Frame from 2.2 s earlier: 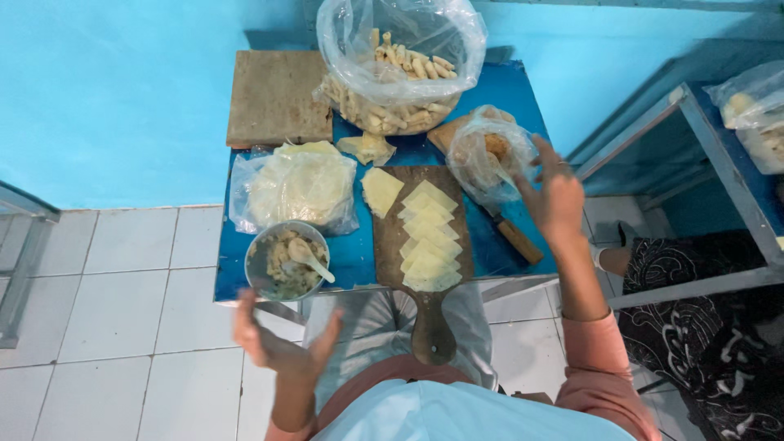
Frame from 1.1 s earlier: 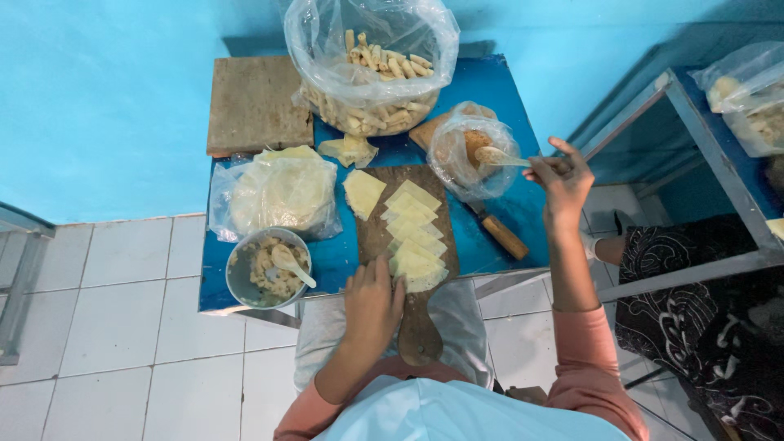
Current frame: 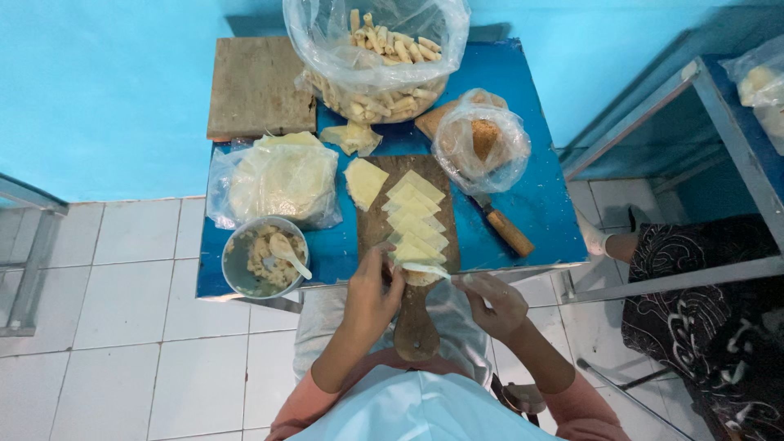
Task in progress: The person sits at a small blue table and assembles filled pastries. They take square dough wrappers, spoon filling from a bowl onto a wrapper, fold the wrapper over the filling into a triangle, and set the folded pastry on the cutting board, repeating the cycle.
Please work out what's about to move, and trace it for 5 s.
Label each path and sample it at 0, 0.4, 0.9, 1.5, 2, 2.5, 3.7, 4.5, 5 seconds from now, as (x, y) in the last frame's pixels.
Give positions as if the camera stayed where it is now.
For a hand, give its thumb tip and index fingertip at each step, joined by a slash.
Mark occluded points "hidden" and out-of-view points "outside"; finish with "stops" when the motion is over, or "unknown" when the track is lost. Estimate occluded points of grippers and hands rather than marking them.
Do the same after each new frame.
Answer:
white plastic spoon: (429, 269) (481, 213) (506, 162) stops
left hand: (399, 268)/(392, 247) (408, 272)/(405, 255) (409, 280)/(414, 266) (412, 282)/(416, 267) (411, 283)/(416, 263) (413, 293)/(414, 275) (408, 273)/(414, 264) stops
right hand: (465, 284)/(468, 278) (514, 234)/(533, 225) (438, 266)/(451, 231) (432, 276)/(446, 238) (422, 283)/(435, 253) (428, 282)/(425, 256) (424, 274)/(419, 239) (421, 274)/(415, 242) (421, 268)/(415, 237)

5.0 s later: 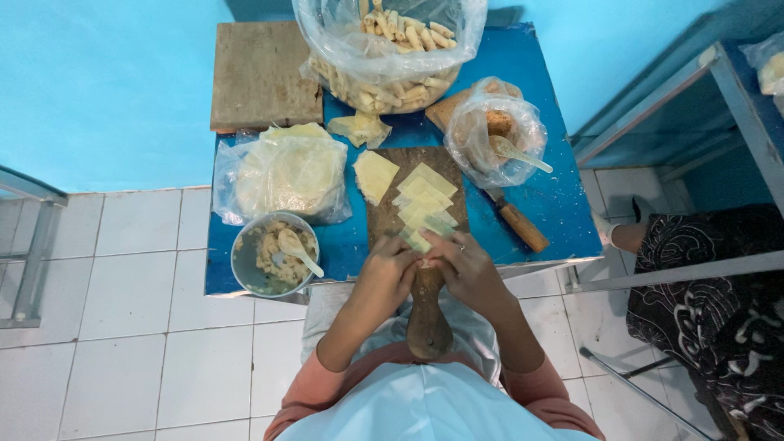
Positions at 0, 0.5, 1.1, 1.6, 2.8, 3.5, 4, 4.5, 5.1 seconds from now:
white plastic spoon: (518, 153) (518, 153) (518, 153) (518, 153) (521, 147) (506, 131) (518, 144) (500, 183) (448, 240)
yellow dough wrapper: (425, 261) (424, 259) (425, 260) (435, 238) hidden hidden hidden hidden hidden
left hand: (415, 265)/(421, 257) (417, 268)/(418, 256) (415, 257)/(417, 246) (412, 246)/(409, 217) (413, 246)/(402, 219) (412, 246)/(402, 223) (412, 253)/(394, 231) (410, 255)/(395, 247) (407, 248)/(399, 241)
right hand: (430, 261)/(424, 231) (432, 259)/(429, 226) (429, 251)/(424, 226) (434, 235)/(441, 216) (530, 148)/(549, 106) (523, 131)/(523, 121) (555, 138)/(567, 120) (550, 185)/(559, 166) (486, 248)/(495, 233)

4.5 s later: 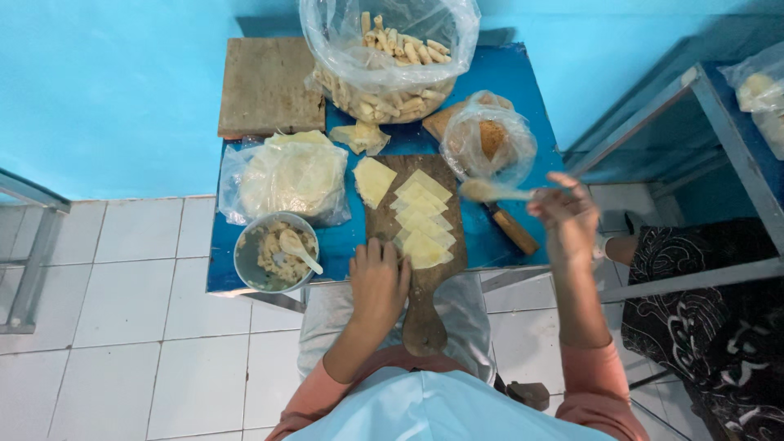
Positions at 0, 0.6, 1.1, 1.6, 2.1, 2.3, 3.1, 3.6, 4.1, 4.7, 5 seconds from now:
white plastic spoon: (495, 192) (445, 246) (436, 258) (500, 193) (501, 162) stops
left hand: (407, 261)/(393, 253) (404, 253)/(396, 247) (404, 251)/(397, 246) (412, 257)/(410, 248) (418, 260)/(417, 254) (417, 262)/(417, 253) (419, 267)/(421, 245) (418, 277)/(421, 258) (417, 267)/(421, 256) (417, 267)/(417, 254) (411, 258)/(413, 253)
right hand: (543, 194)/(551, 176) (481, 255)/(489, 240) (472, 288)/(472, 284) (535, 213)/(554, 202) (467, 238)/(476, 219) (444, 266)/(452, 234) (429, 267)/(433, 242) (434, 271)/(424, 247) (433, 264)/(433, 241) (431, 263)/(426, 241) (430, 255)/(425, 223)

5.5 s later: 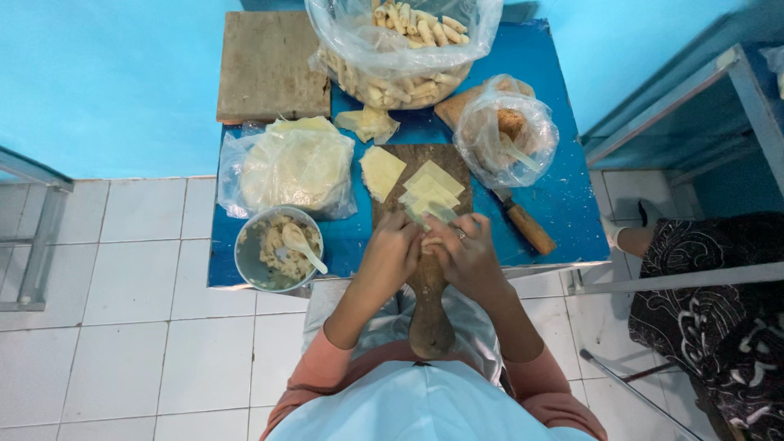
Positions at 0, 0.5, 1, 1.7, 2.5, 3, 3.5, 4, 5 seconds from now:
white plastic spoon: (517, 153) (517, 153) (517, 153) (517, 153) (518, 133) (525, 144) (492, 192) (447, 234) (523, 145)
yellow dough wrapper: (429, 245) (427, 243) (443, 221) (451, 70) hidden hidden hidden hidden hidden
yellow dough wrapper: (428, 219) (428, 219) (428, 219) (428, 219) (428, 219) (428, 219) (428, 219) (428, 219) (446, 244)
left hand: (418, 239)/(420, 233) (418, 235)/(416, 229) (431, 237)/(423, 206) (422, 228)/(409, 196) (421, 238)/(410, 229) (413, 232)/(406, 217) (412, 234)/(408, 217) (414, 230)/(407, 218) (424, 238)/(425, 230)
right hand: (431, 245)/(426, 216) (433, 237)/(425, 212) (445, 226)/(457, 184) (492, 124)/(512, 56) (535, 140)/(543, 115) (560, 145)/(576, 122) (536, 192)/(542, 166) (486, 249)/(480, 248) (448, 238)/(460, 205)

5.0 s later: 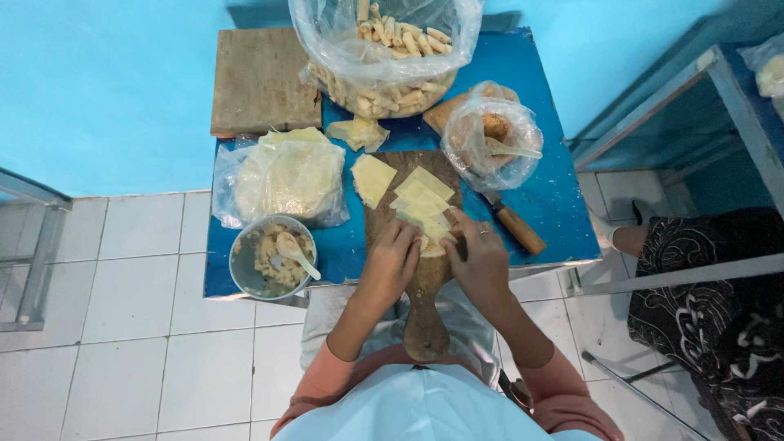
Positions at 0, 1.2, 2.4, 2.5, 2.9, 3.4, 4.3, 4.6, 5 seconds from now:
yellow dough wrapper: (432, 245) (424, 246) (425, 232) (425, 232) (422, 231) (421, 227) (433, 221) (429, 225) (437, 114)
left hand: (419, 244)/(419, 235) (422, 262)/(420, 241) (416, 238)/(419, 231) (416, 231)/(418, 224) (413, 228)/(417, 225) (413, 223)/(413, 215) (429, 225)/(411, 189) (428, 230)/(404, 188) (411, 220)/(395, 190)
right hand: (443, 243)/(453, 210) (437, 248)/(433, 218) (436, 231)/(427, 199) (434, 229)/(422, 199) (430, 235)/(419, 203) (424, 223)/(415, 197) (443, 222)/(440, 181) (438, 229)/(430, 182) (463, 140)/(463, 75)

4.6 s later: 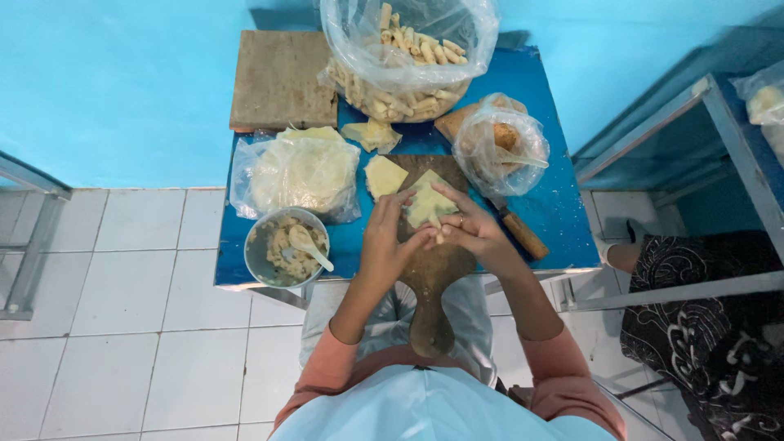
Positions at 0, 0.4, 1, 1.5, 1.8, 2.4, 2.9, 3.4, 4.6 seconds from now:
white plastic spoon: (518, 158) (518, 158) (521, 157) (519, 158) (524, 156) (448, 225) (437, 237) (530, 163) (522, 171)
yellow dough wrapper: (436, 227) (452, 118) hidden hidden hidden hidden hidden hidden hidden
yellow dough wrapper: (424, 214) (424, 214) (424, 214) (424, 214) (424, 214) (436, 234) (436, 235) (441, 233) (432, 239)
left hand: (433, 233)/(412, 191) (417, 222)/(403, 192) (421, 225)/(403, 211) (417, 216)/(410, 206) (411, 216)/(410, 205) (408, 232)/(405, 219) (410, 230)/(404, 218) (416, 233)/(418, 227) (419, 243)/(421, 232)
right hand: (443, 233)/(436, 187) (472, 147)/(475, 86) (521, 161)/(533, 130) (523, 153)/(534, 131) (561, 155)/(574, 135) (482, 219)/(488, 196) (472, 261)/(462, 254) (549, 183)/(568, 161) (436, 255)/(435, 215)

